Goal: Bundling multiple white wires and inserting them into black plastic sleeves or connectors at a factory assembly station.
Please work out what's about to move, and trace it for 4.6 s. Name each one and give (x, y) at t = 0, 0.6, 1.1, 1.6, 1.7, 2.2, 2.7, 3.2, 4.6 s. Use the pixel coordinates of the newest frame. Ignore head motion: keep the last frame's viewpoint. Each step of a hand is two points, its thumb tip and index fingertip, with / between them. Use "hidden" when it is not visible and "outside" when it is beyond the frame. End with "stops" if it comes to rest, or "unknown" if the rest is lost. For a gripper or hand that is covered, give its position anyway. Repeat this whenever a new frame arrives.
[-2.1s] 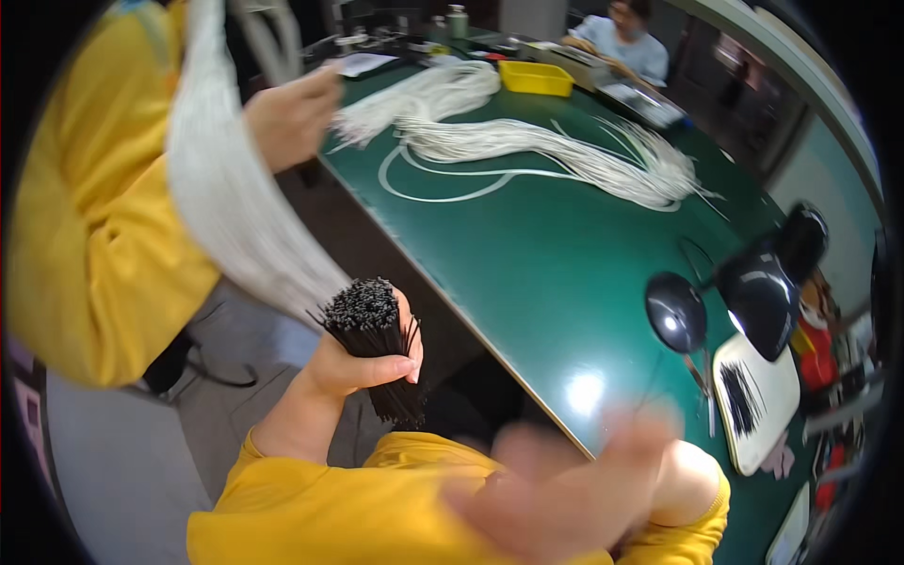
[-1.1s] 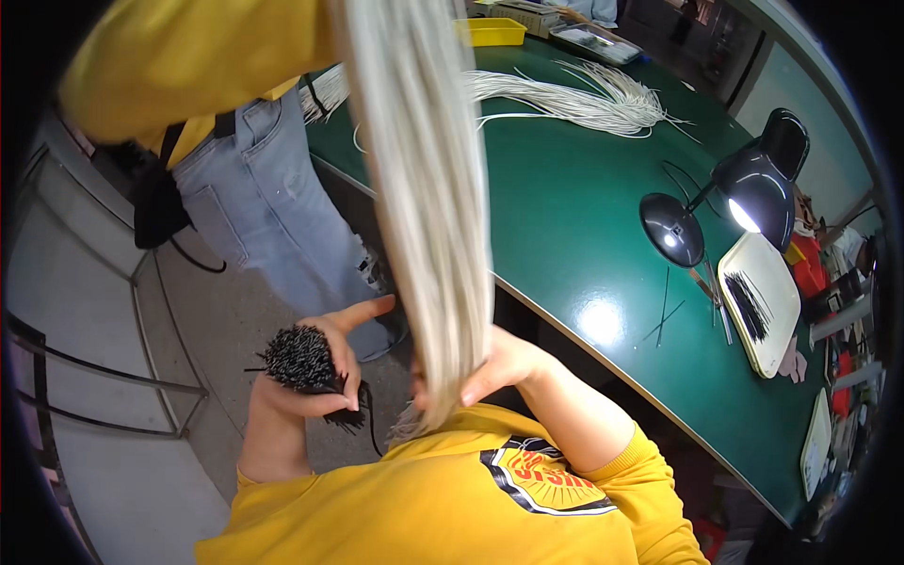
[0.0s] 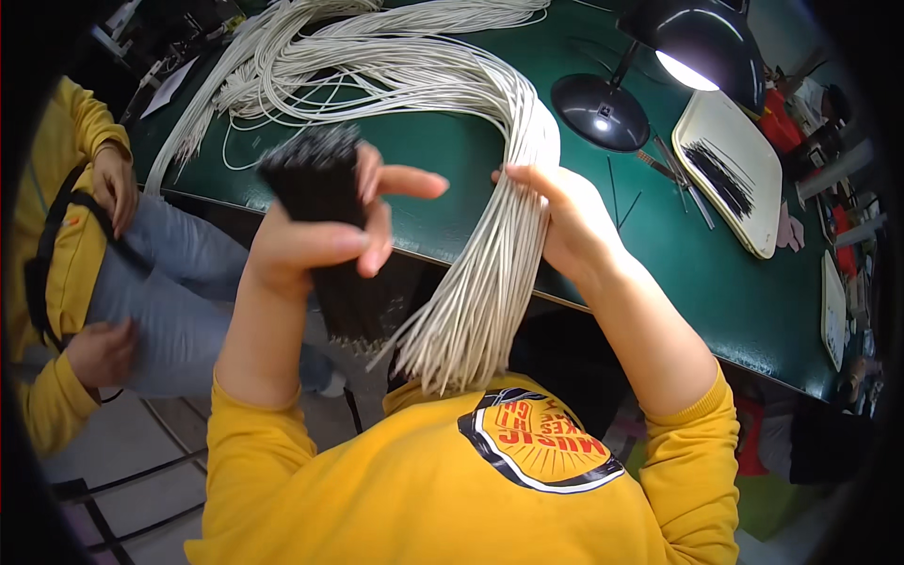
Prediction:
bundle of short black wires: (332, 219) (635, 252) (608, 203) (611, 195) (609, 198) (601, 223) (609, 233) (601, 238) (599, 242)
bundle of long white cables: (487, 92) (491, 68) stops
left hand: (361, 247)/(361, 189) (687, 238)/(681, 225) (646, 190)/(650, 182) (651, 177)/(661, 177) (647, 177)/(658, 175) (635, 195)/(647, 176) (644, 201)/(654, 179) (636, 205)/(646, 182) (632, 207)/(641, 181)
right hand: (519, 162)/(510, 166) (645, 185)/(632, 165) (652, 183)/(648, 177) (666, 184)/(658, 171) (663, 183)/(657, 170) (653, 186)/(644, 165) (677, 181)/(670, 146) (702, 183)/(690, 156) (683, 190)/(677, 171)

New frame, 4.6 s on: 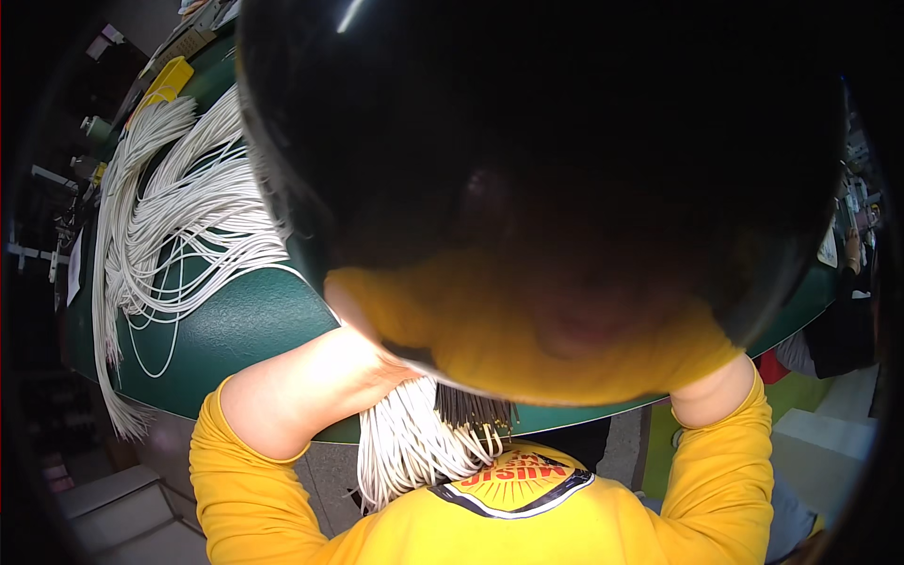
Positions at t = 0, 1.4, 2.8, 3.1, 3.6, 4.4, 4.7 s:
bundle of short black wires: (472, 407) (478, 399) (486, 395) (483, 397) (479, 399) stops
left hand: (505, 342)/(521, 255) (502, 306)/(517, 255) (511, 333)/(530, 269) (509, 297)/(523, 265) (507, 296)/(510, 266) (500, 290)/(499, 264) (493, 292)/(498, 264)
right hand: (583, 273)/(565, 244) (543, 267)/(543, 268) (544, 255)/(547, 256) (595, 218)/(581, 237) (579, 233)/(577, 224) (575, 239)/(588, 217) (567, 229)/(536, 247)

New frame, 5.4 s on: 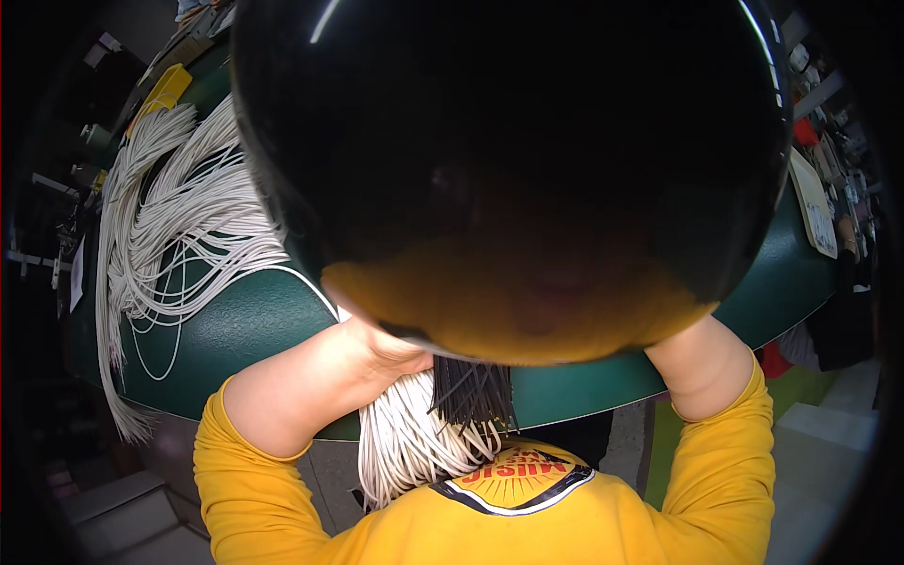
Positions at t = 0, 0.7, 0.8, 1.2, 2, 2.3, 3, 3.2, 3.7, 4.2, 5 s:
right hand: (551, 212)/(539, 270) (557, 201)/(537, 239) (590, 171)/(565, 218) (528, 250)/(540, 260) (553, 246)/(552, 213) (548, 247)/(543, 218) (560, 223)/(543, 226) (556, 258)/(536, 242) (549, 284)/(541, 283) (567, 209)/(542, 214) (549, 241)/(538, 206)

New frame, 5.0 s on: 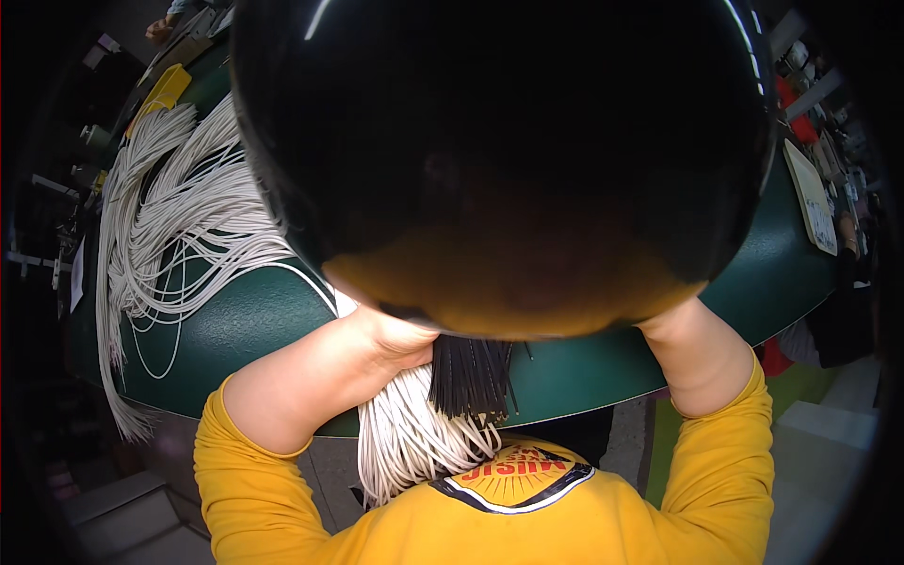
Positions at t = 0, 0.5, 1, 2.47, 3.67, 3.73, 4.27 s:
left hand: (506, 292)/(513, 268) (506, 292)/(513, 268) (500, 289)/(510, 265) (499, 295)/(505, 257) (500, 281)/(513, 251) (492, 280)/(505, 249) (506, 292)/(529, 265)
right hand: (542, 236)/(530, 201) (539, 239)/(525, 204) (557, 207)/(538, 187) (572, 173)/(535, 199) (522, 238)/(533, 243) (522, 225)/(532, 239) (550, 227)/(538, 244)

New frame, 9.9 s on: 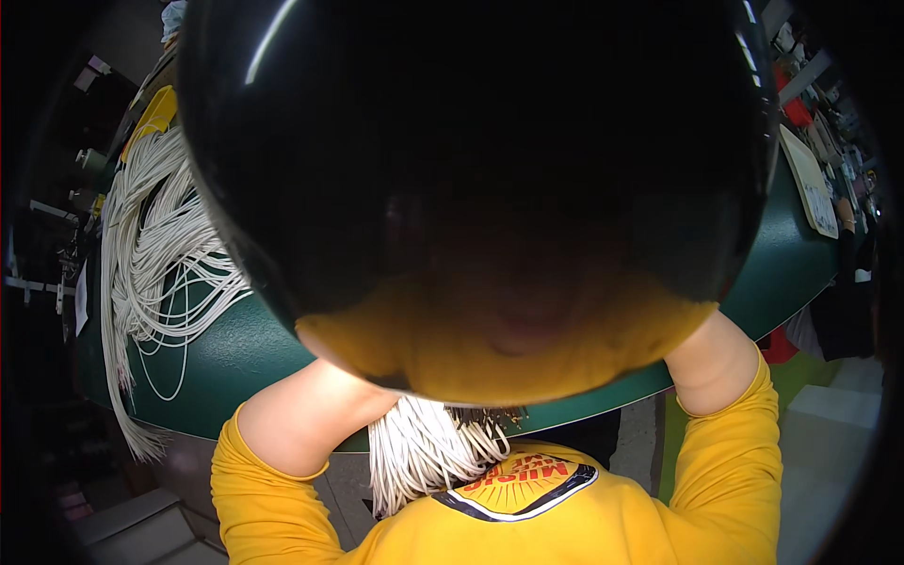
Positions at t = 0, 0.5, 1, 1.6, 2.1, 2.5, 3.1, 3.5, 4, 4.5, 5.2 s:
bundle of short black wires: (487, 415) (484, 418) (487, 417) (472, 420) (480, 418) (473, 404) (483, 403) (474, 408) (483, 403) stops
left hand: (511, 301)/(500, 275) (499, 300)/(503, 271) (511, 294)/(519, 243) (504, 316)/(533, 268) (500, 307)/(515, 257) (489, 288)/(501, 261) (496, 288)/(511, 270) (502, 303)/(513, 279) (494, 296)/(509, 270) stops
right hand: (556, 238)/(539, 207) (577, 235)/(556, 216) (558, 236)/(542, 205) (518, 279)/(521, 293) (548, 197)/(517, 264) (535, 217)/(513, 259) (523, 246)/(526, 256) (540, 214)/(521, 262) (535, 264)/(535, 276) (547, 232)/(514, 268) (517, 263)/(536, 262)

